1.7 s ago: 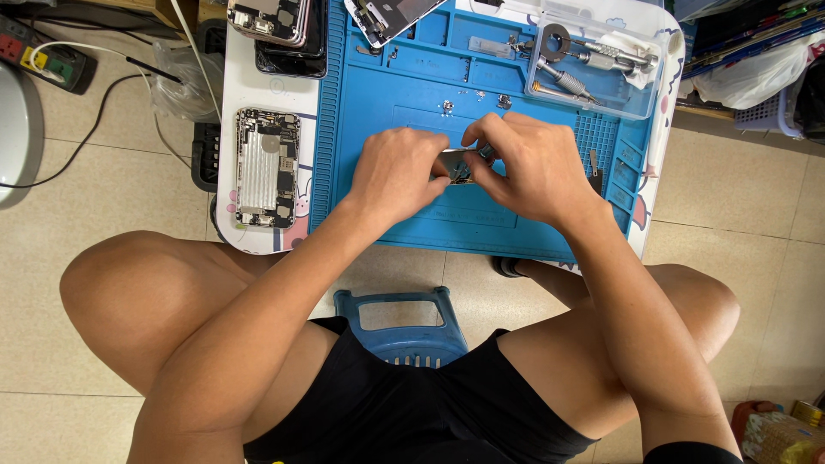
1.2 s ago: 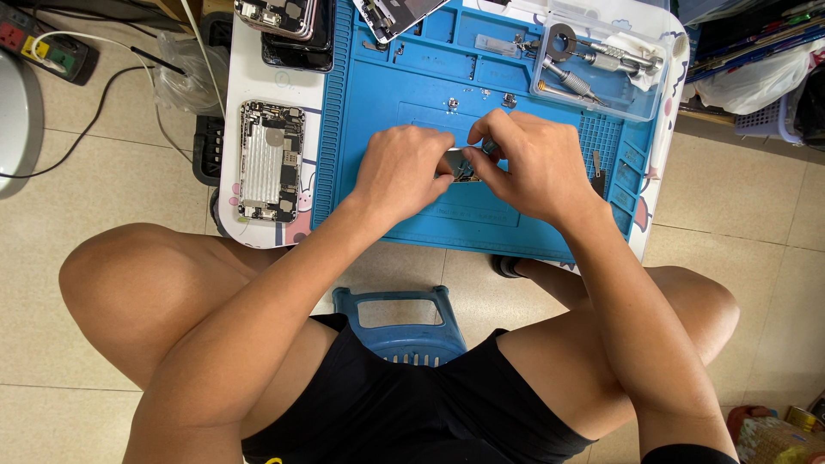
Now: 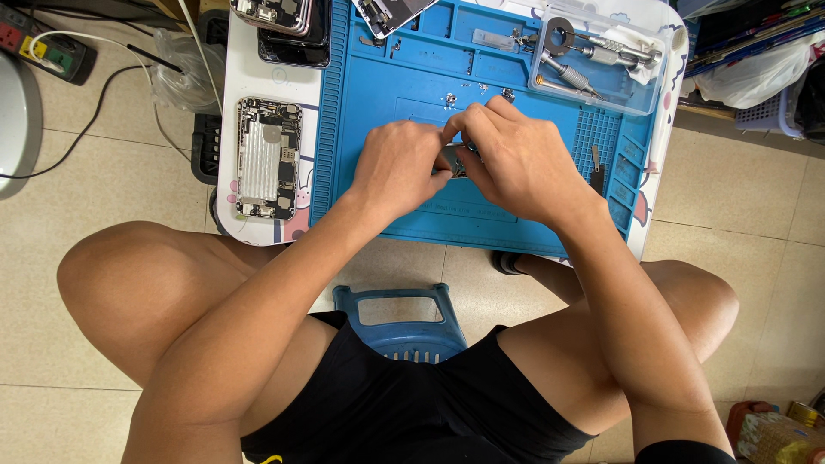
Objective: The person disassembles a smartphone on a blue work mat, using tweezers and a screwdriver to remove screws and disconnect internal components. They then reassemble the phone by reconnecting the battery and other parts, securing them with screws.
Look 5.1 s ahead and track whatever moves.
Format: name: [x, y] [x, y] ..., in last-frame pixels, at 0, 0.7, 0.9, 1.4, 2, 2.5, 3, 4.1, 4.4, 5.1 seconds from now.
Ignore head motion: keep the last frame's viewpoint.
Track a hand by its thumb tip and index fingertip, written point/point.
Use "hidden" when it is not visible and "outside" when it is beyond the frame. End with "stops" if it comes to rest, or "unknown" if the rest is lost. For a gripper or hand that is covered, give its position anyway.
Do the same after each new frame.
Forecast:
right hand: [465, 146]/[455, 134] [459, 130]/[461, 130] [465, 127]/[462, 130] [466, 127]/[465, 127] [464, 128]/[472, 131] [470, 125]/[471, 128] [472, 131]/[470, 130] [474, 126]/[471, 127] [468, 122]/[472, 127] [467, 129]/[473, 135]

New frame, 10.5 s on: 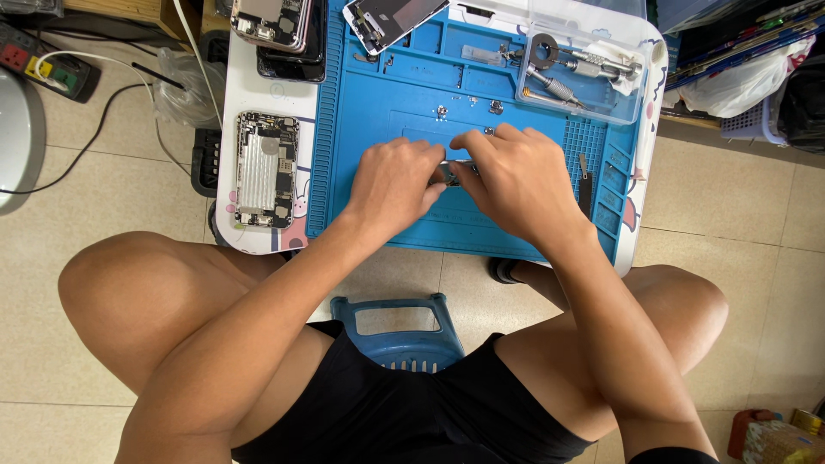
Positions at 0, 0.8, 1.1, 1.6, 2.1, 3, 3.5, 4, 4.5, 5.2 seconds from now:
gold phone housing: [446, 173] [450, 168] [467, 152] [469, 167] [472, 174] [459, 160] [476, 179] [478, 186] [491, 192] [483, 200]
blue precision screwdriver: hidden [574, 150] [601, 153] [539, 171] [541, 178] [517, 173] [528, 175] [529, 179] [537, 177] [533, 188]
left hand: [434, 183]/[436, 165] [436, 179]/[430, 178] [486, 156]/[467, 173] [498, 159]/[476, 184] [492, 175]/[478, 186] [471, 165]/[437, 130] [442, 130]/[449, 129] [450, 139]/[457, 133] [460, 149]/[470, 140] [452, 159]/[461, 150]
right hand: [460, 158]/[462, 150] [572, 137]/[576, 139] [630, 125]/[597, 145] [507, 166]/[491, 174] [503, 180]/[501, 194] [485, 164]/[476, 185] [508, 156]/[502, 177] [506, 162]/[504, 183] [516, 156]/[509, 181] [499, 162]/[513, 195]

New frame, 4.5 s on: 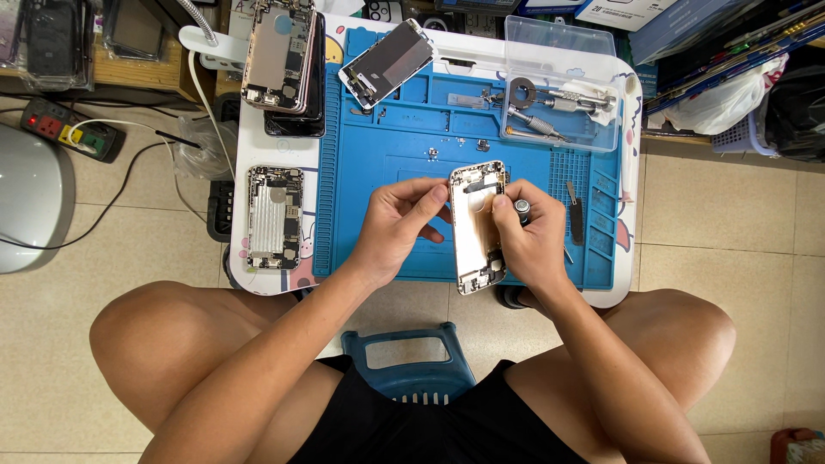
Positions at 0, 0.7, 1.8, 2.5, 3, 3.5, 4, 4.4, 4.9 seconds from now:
gold phone housing: [478, 227] [472, 234] [446, 241] [443, 240] [448, 230] stops
blue precision screwdriver: [521, 210] [517, 220] [485, 236] [483, 220] [637, 141] [573, 120] [558, 123] stops
metal tweezers: [567, 253] [567, 253] [567, 253] [567, 253] [567, 253] [567, 253] [567, 253] [561, 212] [553, 165]
left hand: [446, 190]/[456, 181] [440, 199]/[448, 190] [445, 199]/[440, 199] [443, 200]/[440, 181] stops
right hand: [499, 192]/[495, 215] [484, 199]/[499, 229] [456, 218]/[477, 239] [456, 209]/[468, 243] [664, 112]/[633, 127] [577, 119]/[579, 110] [576, 126]/[571, 120] [559, 211]/[565, 207] [539, 178]/[546, 175]

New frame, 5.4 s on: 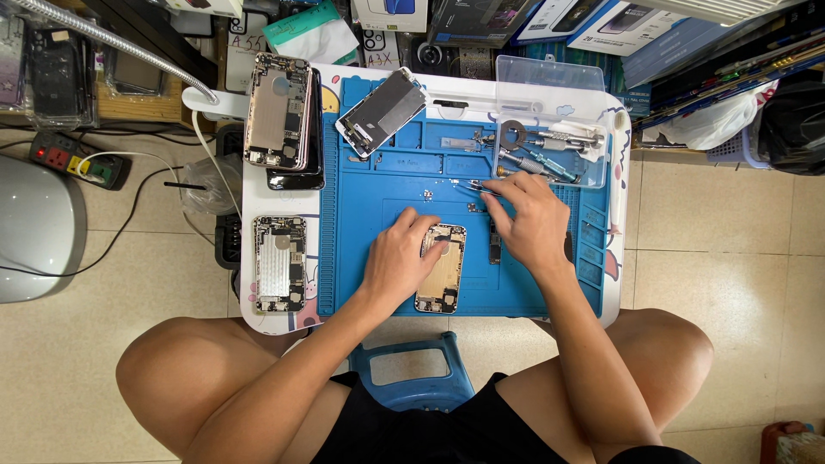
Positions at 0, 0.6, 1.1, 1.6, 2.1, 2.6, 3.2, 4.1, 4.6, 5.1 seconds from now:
metal tweezers: [485, 189] [482, 187] [482, 187] [496, 215] [488, 242] stops
left hand: [441, 242]/[437, 223] [440, 242]/[436, 222] [440, 242]/[436, 222] [441, 253]/[436, 225] [443, 266]/[441, 240] stops
right hand: [485, 191]/[485, 187] [484, 189]/[481, 186] [483, 190]/[481, 186] [495, 219]/[492, 213] [483, 247]/[482, 243] stops

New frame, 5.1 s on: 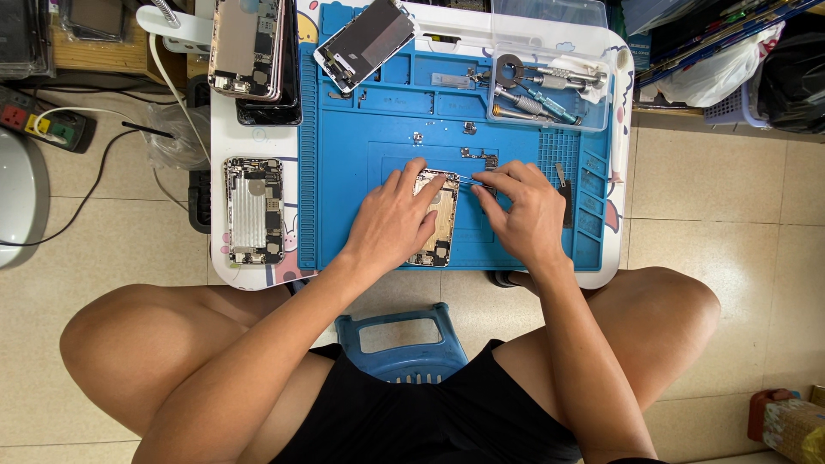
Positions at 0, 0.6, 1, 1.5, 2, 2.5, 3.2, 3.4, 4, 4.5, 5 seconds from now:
metal tweezers: [482, 184] [483, 184] [482, 185] [480, 184] [480, 183] [480, 185] [509, 176] [508, 175] [487, 182] [483, 182] [480, 185]
right hand: [476, 182]/[475, 178] [478, 183]/[476, 179] [475, 184]/[473, 179] [475, 185]/[472, 179] [475, 184]/[472, 181] [475, 184]/[473, 178] [507, 174]/[507, 168] [507, 173]/[507, 167] [482, 182]/[481, 177] [478, 183]/[478, 176] [475, 184]/[474, 179]

